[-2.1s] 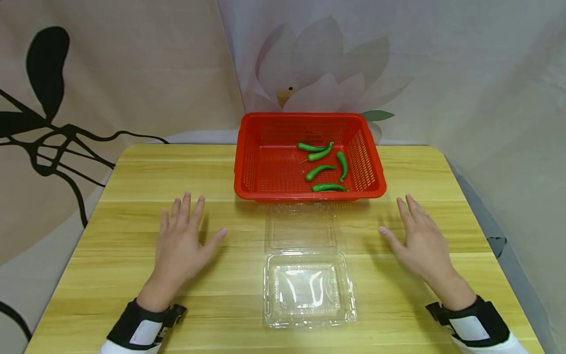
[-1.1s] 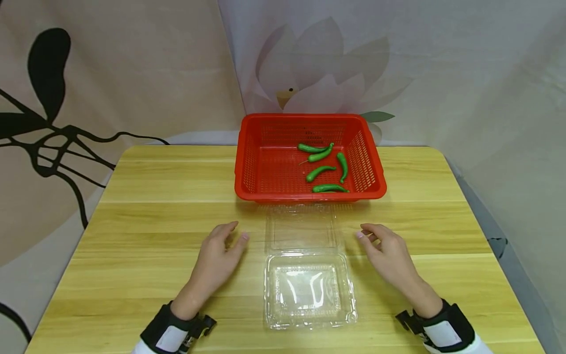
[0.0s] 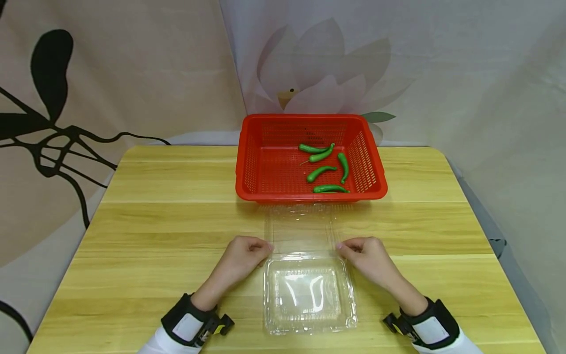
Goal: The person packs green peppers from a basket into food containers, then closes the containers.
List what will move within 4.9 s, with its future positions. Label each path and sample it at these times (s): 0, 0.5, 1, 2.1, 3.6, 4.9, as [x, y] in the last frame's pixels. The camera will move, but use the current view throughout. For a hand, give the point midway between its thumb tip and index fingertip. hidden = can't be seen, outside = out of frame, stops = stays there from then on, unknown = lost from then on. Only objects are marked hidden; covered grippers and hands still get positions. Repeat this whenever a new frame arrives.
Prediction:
clear plastic clamshell container: [307, 267] [307, 275] [305, 274] [299, 255] [286, 248] [282, 247]
left hand: [269, 250] [269, 259] [266, 260] [265, 254] [254, 245] [249, 244]
right hand: [333, 248] [335, 259] [335, 263] [324, 238] [345, 203] [334, 154]

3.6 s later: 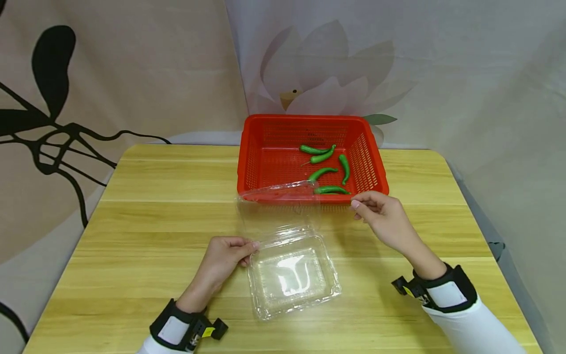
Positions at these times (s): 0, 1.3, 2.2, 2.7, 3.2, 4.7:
pair of green peppers: [331, 190] [331, 190] [331, 190] [325, 190] [325, 190] [336, 167]
right hand: [348, 204] [336, 156] [324, 192] [326, 194] [327, 192] [335, 174]

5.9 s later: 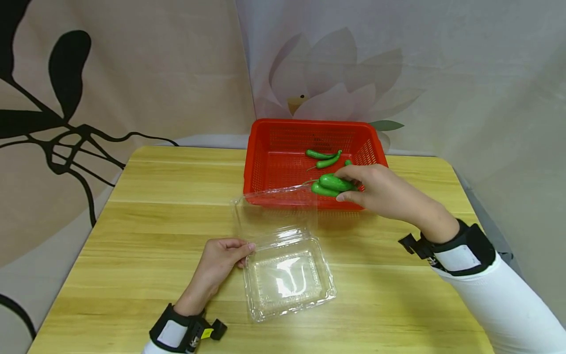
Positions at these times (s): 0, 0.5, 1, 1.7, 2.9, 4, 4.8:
pair of green peppers: [334, 187] [315, 212] [299, 240] [289, 272] [291, 287] stops
right hand: [333, 194] [314, 218] [296, 244] [291, 278] [291, 286] [308, 210] [316, 157]

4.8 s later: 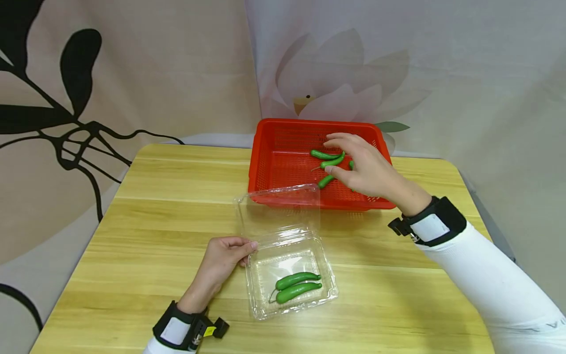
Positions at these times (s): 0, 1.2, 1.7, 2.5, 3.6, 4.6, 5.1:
green pepper: [328, 180] [328, 180] [325, 180] [324, 172] [329, 142] [329, 155] [304, 206]
right hand: [321, 157] [321, 172] [325, 180] [323, 175] [328, 150] [327, 161] [300, 213]

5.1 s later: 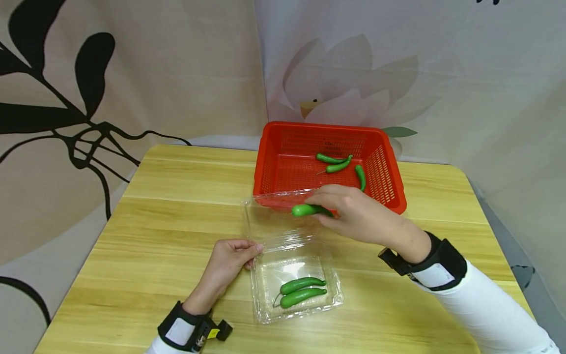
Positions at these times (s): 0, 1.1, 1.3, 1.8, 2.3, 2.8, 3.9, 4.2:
green pepper: [310, 209] [289, 274] [290, 276] [291, 276] [298, 273] stops
right hand: [305, 216] [291, 277] [292, 277] [291, 277] [292, 253] [305, 216] [330, 146] [333, 142]

